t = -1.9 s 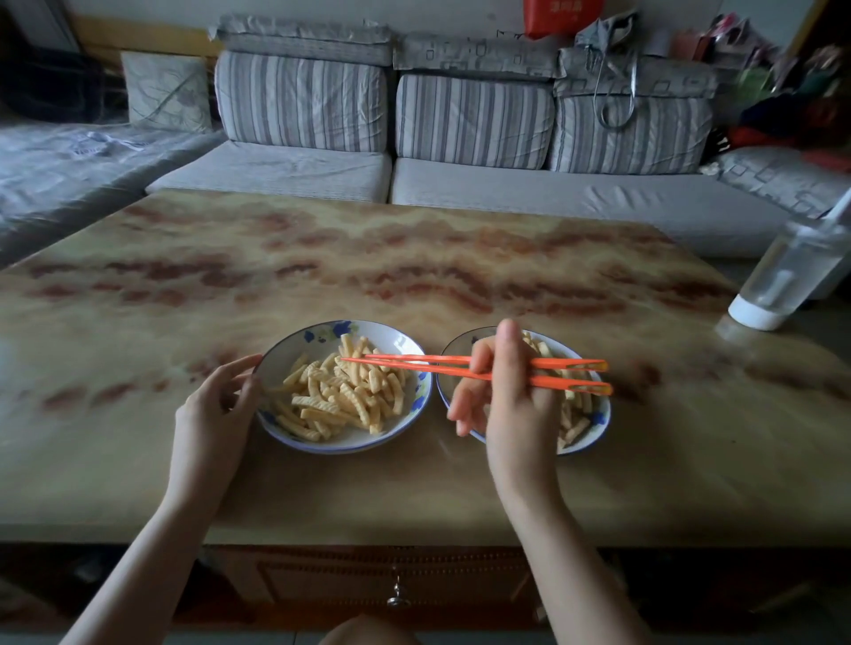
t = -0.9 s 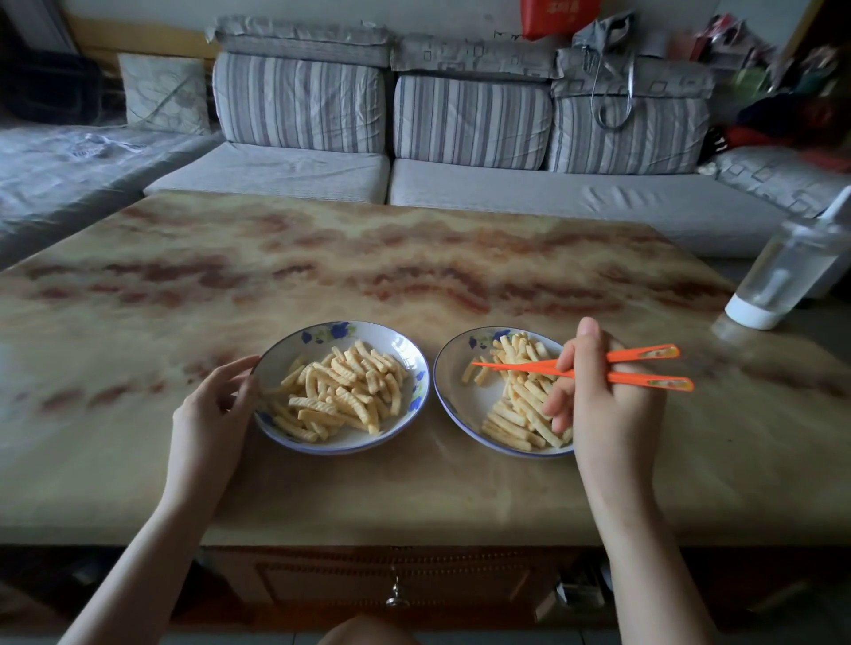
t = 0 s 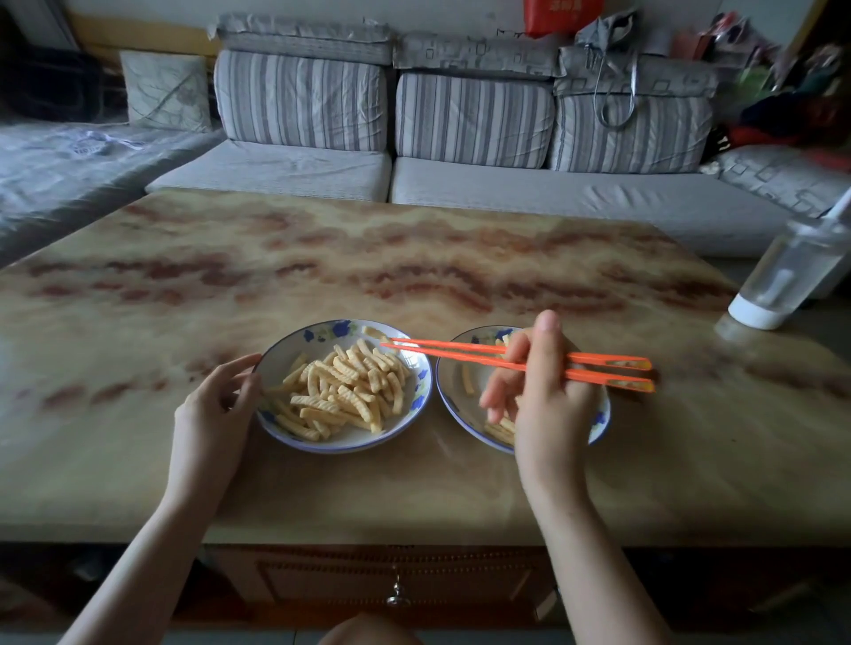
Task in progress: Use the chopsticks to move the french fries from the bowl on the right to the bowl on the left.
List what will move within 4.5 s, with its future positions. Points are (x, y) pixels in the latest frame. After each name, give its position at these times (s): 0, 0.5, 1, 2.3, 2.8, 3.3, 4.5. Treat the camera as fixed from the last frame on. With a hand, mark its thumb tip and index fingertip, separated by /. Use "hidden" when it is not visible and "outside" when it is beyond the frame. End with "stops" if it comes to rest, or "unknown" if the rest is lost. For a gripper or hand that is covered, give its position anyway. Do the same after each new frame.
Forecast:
pair of orange chopsticks: (521, 359) (570, 356) (580, 373) (524, 356) (674, 370) (647, 364) (527, 346)
right hand: (547, 316)/(508, 361) (583, 308)/(547, 356) (583, 328)/(560, 380) (550, 315)/(508, 357) (700, 324)/(645, 371) (670, 318)/(624, 366) (562, 309)/(523, 346)

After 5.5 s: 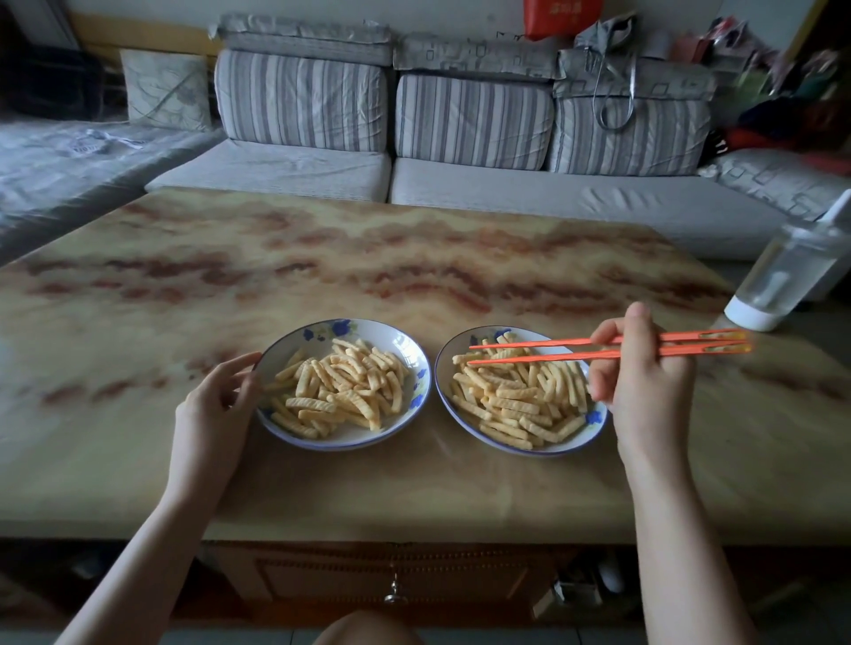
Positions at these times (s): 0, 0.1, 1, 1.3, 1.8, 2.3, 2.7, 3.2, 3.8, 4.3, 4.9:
pair of orange chopsticks: (612, 348) (595, 349) (447, 356) (586, 340) (646, 362) (609, 346) (451, 348) (637, 348) (642, 349) (502, 345) (622, 351)
french fry: (467, 358) (468, 358) (345, 345) hidden hidden hidden hidden hidden hidden hidden hidden
french fry: hidden hidden hidden hidden (508, 371) (439, 319) (341, 346) hidden hidden hidden hidden
curved french fry: hidden hidden hidden hidden hidden hidden hidden hidden (498, 344) (367, 330) (334, 336)
right hand: (639, 308)/(601, 348) (622, 307)/(586, 347) (468, 317)/(442, 359) (619, 300)/(578, 336) (673, 321)/(637, 361) (652, 309)/(613, 344) (472, 311)/(444, 349) (667, 310)/(625, 348) (668, 308)/(629, 349) (531, 310)/(494, 345) (651, 311)/(612, 350)

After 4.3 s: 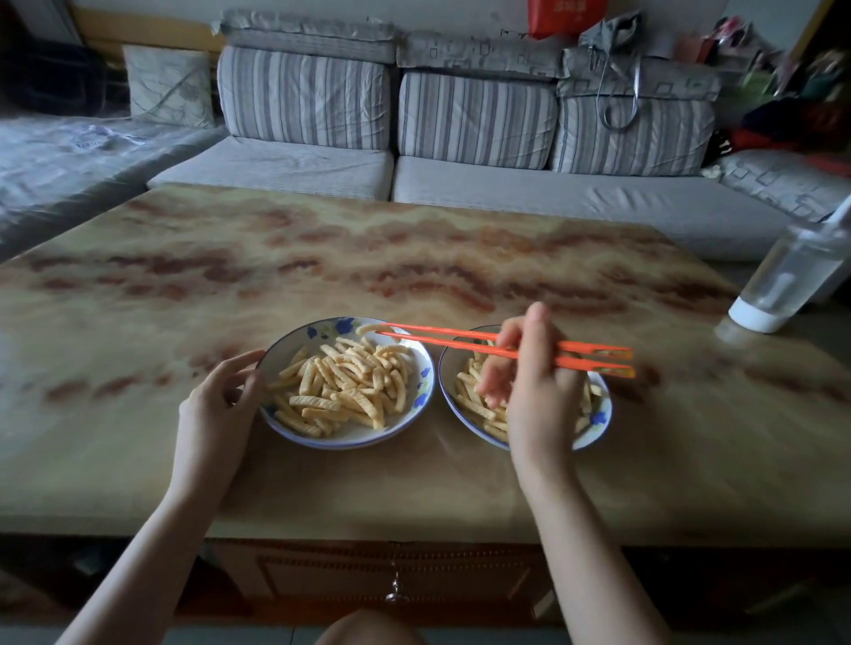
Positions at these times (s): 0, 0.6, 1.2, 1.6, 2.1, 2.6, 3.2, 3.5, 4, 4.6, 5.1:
pair of orange chopsticks: (508, 344) (629, 352) (629, 365) (560, 356) (548, 347) (662, 364) (671, 358) (607, 345) (460, 355) (635, 356) (629, 348)
curved french fry: (371, 328) (337, 335) stops
french fry: hidden hidden (475, 378) (409, 347) hidden hidden hidden hidden hidden hidden hidden
pair of french fries: hidden hidden hidden hidden hidden hidden (502, 345) (444, 331) (337, 361) stops
french fry: hidden hidden hidden hidden hidden hidden hidden hidden hidden (479, 367) (466, 341)
right hand: (537, 310)/(500, 345) (658, 312)/(619, 351) (652, 318)/(624, 363) (596, 315)/(561, 357) (578, 306)/(541, 347) (688, 319)/(653, 360) (704, 316)/(668, 358) (648, 302)/(606, 346) (479, 311)/(450, 359) (660, 309)/(625, 352) (664, 304)/(627, 347)

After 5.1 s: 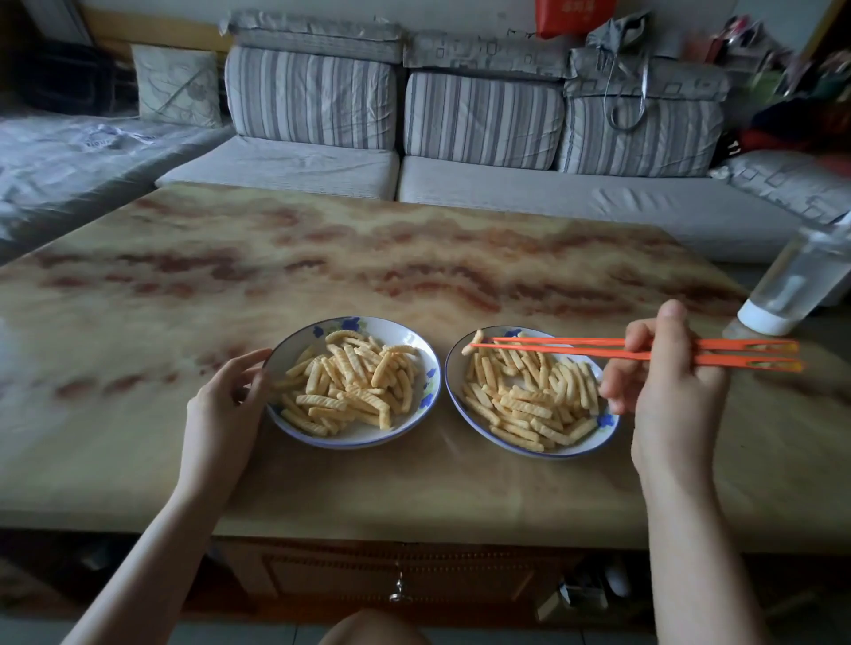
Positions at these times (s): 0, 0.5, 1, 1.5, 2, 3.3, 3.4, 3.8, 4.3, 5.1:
pair of orange chopsticks: (638, 350) (472, 365) (642, 354) (619, 363) (627, 362) (643, 370) (644, 371) (632, 374) (640, 364) (631, 364)
french fry: (473, 342) (335, 372) hidden hidden hidden hidden hidden hidden hidden hidden
french fry: hidden hidden hidden (483, 370) (482, 352) hidden hidden hidden hidden hidden
long french fry: hidden hidden hidden hidden hidden hidden hidden (497, 379) (478, 349) (393, 387)
right hand: (675, 306)/(636, 349) (498, 317)/(467, 367) (668, 310)/(625, 353) (638, 319)/(603, 363) (653, 320)/(617, 361) (663, 323)/(626, 368) (661, 323)/(626, 370) (646, 324)/(614, 375) (674, 320)/(633, 363) (653, 320)/(613, 363)

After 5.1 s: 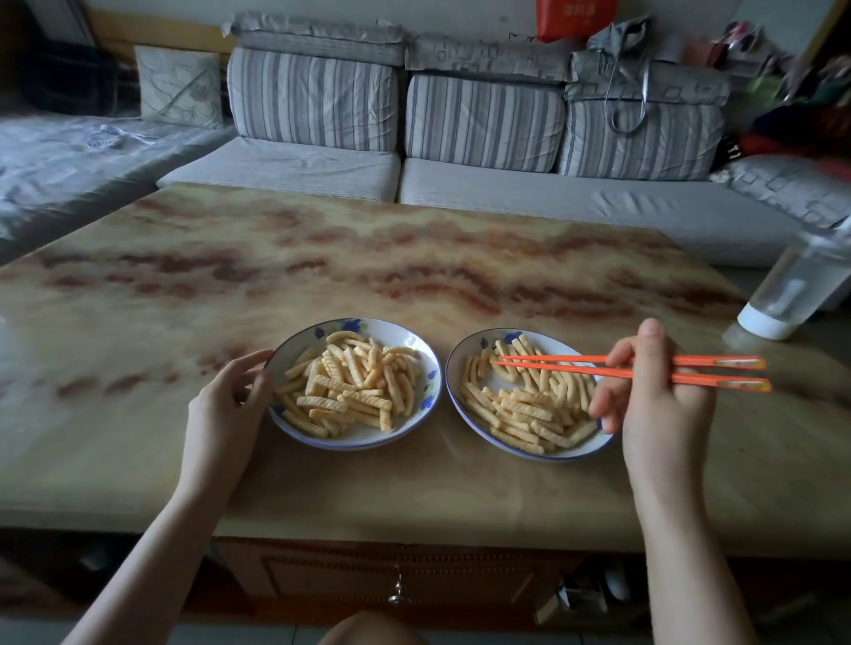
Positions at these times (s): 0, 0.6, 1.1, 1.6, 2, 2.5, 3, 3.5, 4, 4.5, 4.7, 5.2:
pair of orange chopsticks: (632, 367) (644, 367) (554, 369) (622, 368) (625, 365) (507, 373) (621, 364) (652, 380) (606, 363) (589, 364) (642, 371) (645, 373)
long french fry: (499, 366) (481, 343) (405, 379) stops
french fry: hidden hidden hidden (505, 354) (493, 352) (354, 370) hidden hidden hidden hidden hidden hidden
french fry: hidden hidden hidden hidden hidden hidden hidden (494, 397) (439, 358) (390, 405) stops
french fry: hidden hidden hidden hidden hidden hidden hidden hidden (476, 390) (476, 390) (476, 390) (484, 365)
right hand: (653, 323)/(613, 366) (680, 325)/(641, 364) (585, 325)/(551, 371) (642, 329)/(607, 369) (652, 325)/(613, 364) (541, 327)/(509, 378) (653, 322)/(612, 364) (674, 331)/(642, 376) (654, 321)/(621, 363) (618, 320)/(582, 365) (671, 325)/(634, 369) (676, 327)/(639, 371)

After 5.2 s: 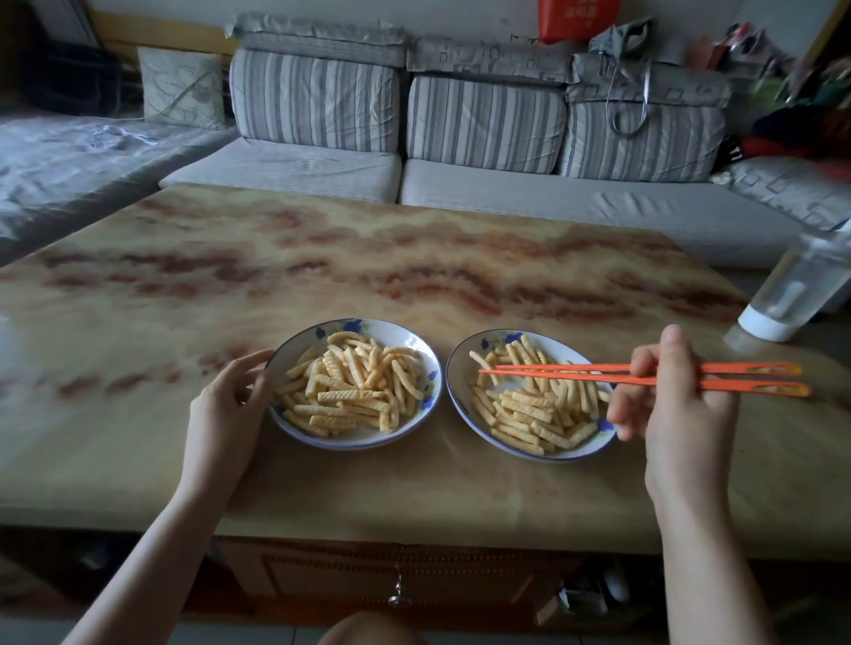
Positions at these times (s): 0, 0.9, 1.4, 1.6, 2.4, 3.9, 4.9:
pair of orange chopsticks: (645, 375) (627, 374) (606, 375) (629, 373) (619, 368) (500, 383) (616, 375)
french fry: hidden (485, 369) (475, 360) (483, 347) hidden hidden hidden
right hand: (676, 328)/(639, 373) (651, 332)/(610, 371) (631, 333)/(592, 373) (663, 333)/(623, 370) (653, 327)/(607, 366) (524, 338)/(492, 386) (637, 333)/(598, 376)

